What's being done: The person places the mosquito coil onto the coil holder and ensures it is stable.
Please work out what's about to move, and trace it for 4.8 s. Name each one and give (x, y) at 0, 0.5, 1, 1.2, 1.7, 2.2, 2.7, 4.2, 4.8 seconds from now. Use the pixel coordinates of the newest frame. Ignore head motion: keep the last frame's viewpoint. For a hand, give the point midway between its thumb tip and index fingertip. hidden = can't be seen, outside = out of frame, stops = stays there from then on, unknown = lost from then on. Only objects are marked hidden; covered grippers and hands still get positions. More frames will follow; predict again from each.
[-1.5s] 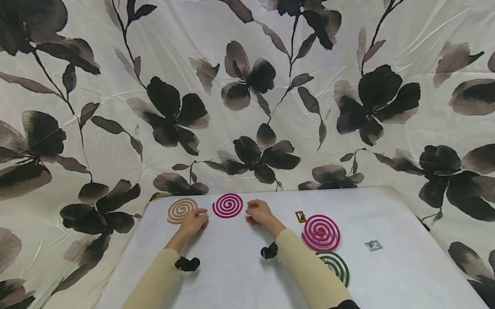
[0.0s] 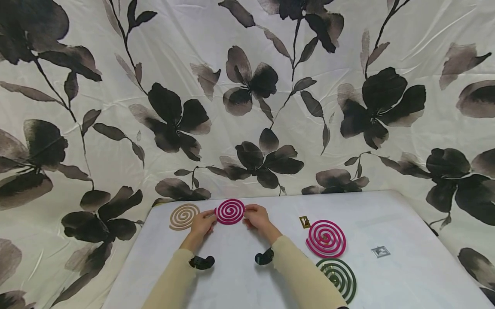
pink spiral mosquito coil: (230, 211) (230, 209) (232, 215) (233, 217) (239, 222) (243, 228) (251, 232) (276, 234) (300, 228)
left hand: (210, 212) (211, 209) (214, 210) (215, 213) (220, 216) (225, 220) (232, 223) (248, 221) (259, 218)
right hand: (237, 209) (233, 207) (232, 211) (234, 214) (237, 220) (243, 225) (250, 230) (275, 231) (297, 225)

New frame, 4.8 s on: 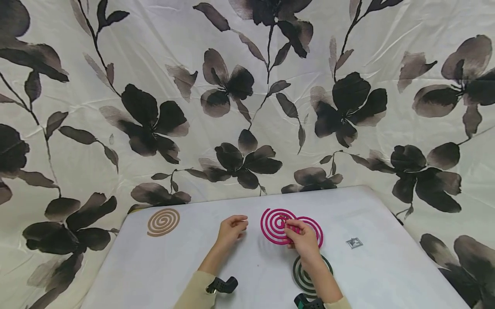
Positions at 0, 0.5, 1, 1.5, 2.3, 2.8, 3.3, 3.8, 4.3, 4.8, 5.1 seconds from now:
pink spiral mosquito coil: (279, 226) (294, 222) (301, 224) (303, 225) (306, 227) (307, 227) (307, 228) (304, 229) (297, 232) (293, 233) (292, 233)
small gold metal coil holder: (285, 220) (285, 220) (285, 220) (283, 219) (285, 219) (286, 219) (284, 219) (276, 222) (267, 225) (262, 227) (258, 226)
left hand: (240, 219) (252, 219) (265, 219) (273, 217) (278, 217) (280, 220) (277, 219) (268, 221) (258, 225) (252, 227) (250, 227)
right hand: (277, 223) (292, 220) (300, 221) (302, 222) (304, 223) (306, 224) (306, 225) (302, 226) (295, 229) (291, 231) (290, 231)

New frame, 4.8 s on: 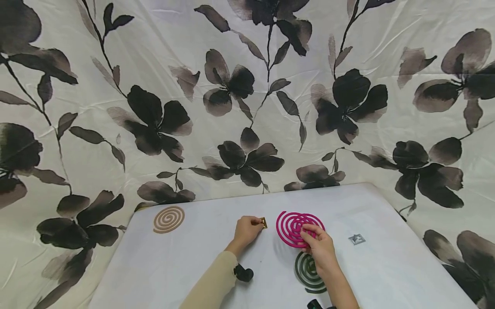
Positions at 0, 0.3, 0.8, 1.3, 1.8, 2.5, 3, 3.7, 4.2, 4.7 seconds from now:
pink spiral mosquito coil: (295, 229) (294, 230) (289, 230) (281, 230) (274, 227) (261, 228) (259, 220) stops
left hand: (255, 223) (252, 223) (251, 224) (243, 219) (243, 218) (250, 211) (248, 210) (247, 212) stops
right hand: (293, 227) (292, 227) (287, 228) (280, 227) (272, 222) (258, 219) (256, 213) stops

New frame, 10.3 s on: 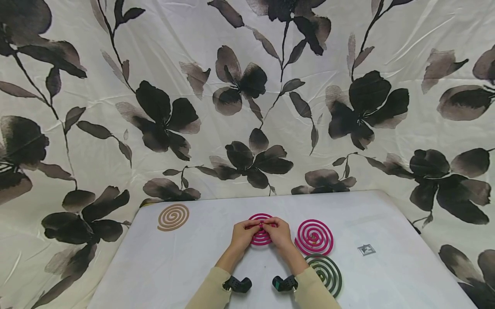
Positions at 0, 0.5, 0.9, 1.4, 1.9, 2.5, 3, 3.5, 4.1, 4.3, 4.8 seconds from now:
left hand: (253, 223) (253, 223) (253, 223) (252, 223) (253, 223) (250, 223) (240, 225) (232, 228) (225, 238) (220, 241) (196, 244)
right hand: (256, 222) (256, 222) (256, 222) (256, 223) (256, 222) (257, 222) (259, 225) (265, 229) (264, 235) (269, 236) (295, 239)

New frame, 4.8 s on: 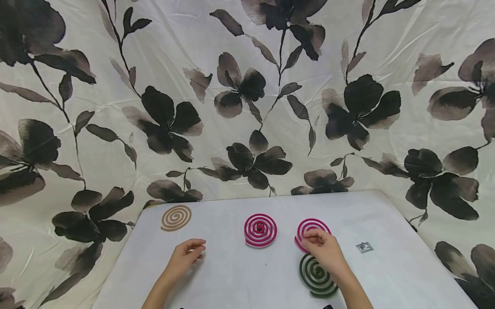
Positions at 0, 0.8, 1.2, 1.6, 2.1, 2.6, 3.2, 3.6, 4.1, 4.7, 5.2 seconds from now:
left hand: (199, 243) (167, 242) (160, 235) (155, 233) (154, 228) (158, 228) (158, 228) (159, 229) (163, 232) (168, 234) (170, 237)
right hand: (295, 236) (339, 244) (354, 251) (361, 252) (362, 244) (346, 229) (315, 214) (301, 214) (288, 214) (273, 217) (266, 223)

